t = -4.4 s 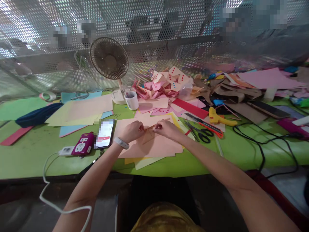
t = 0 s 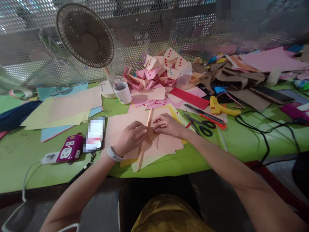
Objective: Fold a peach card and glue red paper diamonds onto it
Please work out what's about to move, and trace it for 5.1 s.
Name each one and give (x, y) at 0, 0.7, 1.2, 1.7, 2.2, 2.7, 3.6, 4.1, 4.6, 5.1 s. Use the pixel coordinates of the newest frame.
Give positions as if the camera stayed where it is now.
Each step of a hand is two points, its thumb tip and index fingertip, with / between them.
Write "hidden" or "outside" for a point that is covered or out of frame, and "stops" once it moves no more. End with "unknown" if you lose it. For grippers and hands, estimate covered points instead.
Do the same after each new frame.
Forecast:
left hand: (145, 134)/(149, 131) (146, 138)/(148, 138) (147, 139)/(151, 135) (155, 146)/(156, 130) (155, 145)/(155, 131) (155, 144)/(155, 132) stops
right hand: (154, 132)/(153, 131) (152, 126)/(154, 127) (153, 126)/(155, 127) (154, 126)/(156, 127) (156, 127)/(159, 128) (155, 126)/(159, 128) (157, 125)/(158, 125) (156, 125)/(159, 127) (154, 126)/(158, 129) (156, 127)/(157, 122)

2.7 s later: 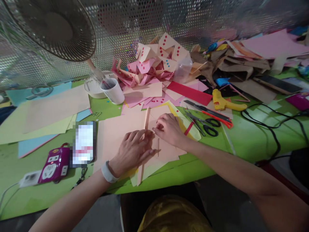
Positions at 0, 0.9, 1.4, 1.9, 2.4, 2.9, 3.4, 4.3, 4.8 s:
right hand: (154, 129)/(159, 130) (155, 127)/(157, 128) (154, 128)/(159, 130) (153, 129)/(158, 132) (154, 129)/(155, 123) (154, 130)/(154, 122) stops

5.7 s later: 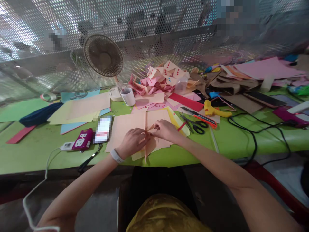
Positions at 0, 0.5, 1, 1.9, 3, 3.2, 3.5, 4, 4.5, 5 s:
left hand: (148, 139)/(149, 138) (148, 141)/(149, 140) (149, 142)/(148, 139) (147, 141)/(148, 139) (152, 143)/(152, 130) (152, 143)/(151, 130) (152, 146)/(152, 135) (153, 147)/(153, 136) stops
right hand: (151, 133)/(156, 129) (153, 135)/(157, 130) (153, 132)/(154, 130) (154, 134)/(154, 135) (157, 138)/(156, 137) (158, 137)/(156, 136) (157, 134)/(155, 133) (157, 133)/(156, 132) stops

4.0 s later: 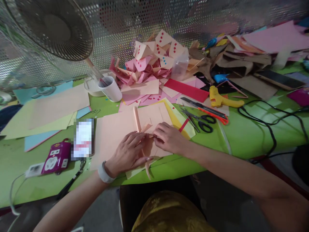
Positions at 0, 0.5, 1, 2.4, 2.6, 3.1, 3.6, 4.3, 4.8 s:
left hand: (151, 159)/(150, 142) (151, 158)/(147, 144) (151, 158)/(148, 144) (144, 145)/(145, 134) (143, 133)/(135, 137) (150, 135)/(136, 142) (150, 137)/(136, 141) (143, 136)/(132, 140) (142, 135)/(133, 141)
right hand: (155, 137)/(152, 136) (154, 136)/(154, 137) (156, 137)/(152, 136) (152, 137)/(160, 141) (152, 139)/(160, 142) (152, 138)/(161, 142) (153, 138)/(158, 140) (154, 138)/(158, 139) (146, 139)/(157, 139)

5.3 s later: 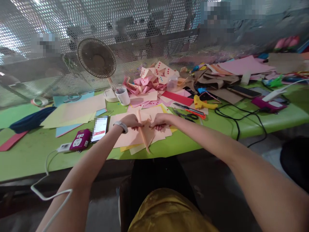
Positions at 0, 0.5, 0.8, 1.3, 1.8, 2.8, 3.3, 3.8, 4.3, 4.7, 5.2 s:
folded peach card: (146, 131) (144, 130) (144, 130) (143, 127) (142, 116) (148, 111) (146, 112) (149, 113) (149, 116) (150, 114) (148, 123)
left hand: (144, 126)/(137, 129) (141, 116)/(135, 122) (134, 113)/(132, 121) (139, 122)/(135, 126) (136, 119)/(136, 120) (146, 113)/(145, 115) (145, 116)/(144, 118) (148, 118)/(145, 122) (147, 128)/(140, 127) (146, 133)/(145, 132) (142, 113)/(146, 121)
right hand: (146, 128)/(153, 128) (153, 126)/(155, 123) (153, 124)/(152, 127) (147, 127)/(147, 129) (148, 107)/(152, 101) (147, 109)/(147, 112) (146, 109)/(148, 113) (146, 108)/(148, 111) (146, 111)/(149, 114) (148, 108)/(150, 110) unknown

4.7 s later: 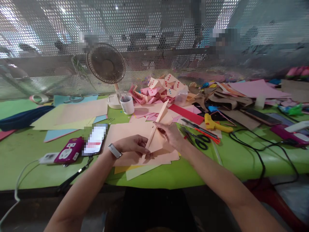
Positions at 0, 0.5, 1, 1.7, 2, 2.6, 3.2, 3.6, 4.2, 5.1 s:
folded peach card: (156, 131) (152, 142) (152, 142) (153, 144) (153, 144) (142, 130) (141, 124) (141, 124) (140, 123) (140, 115)
left hand: (150, 154)/(148, 152) (147, 129)/(150, 138) (149, 130)/(147, 134) (155, 136)/(149, 141) (157, 143)/(153, 148) (141, 125)/(142, 128) (141, 125)/(142, 125) (141, 126)/(142, 126) (141, 124)/(141, 125) (146, 129)/(148, 125)

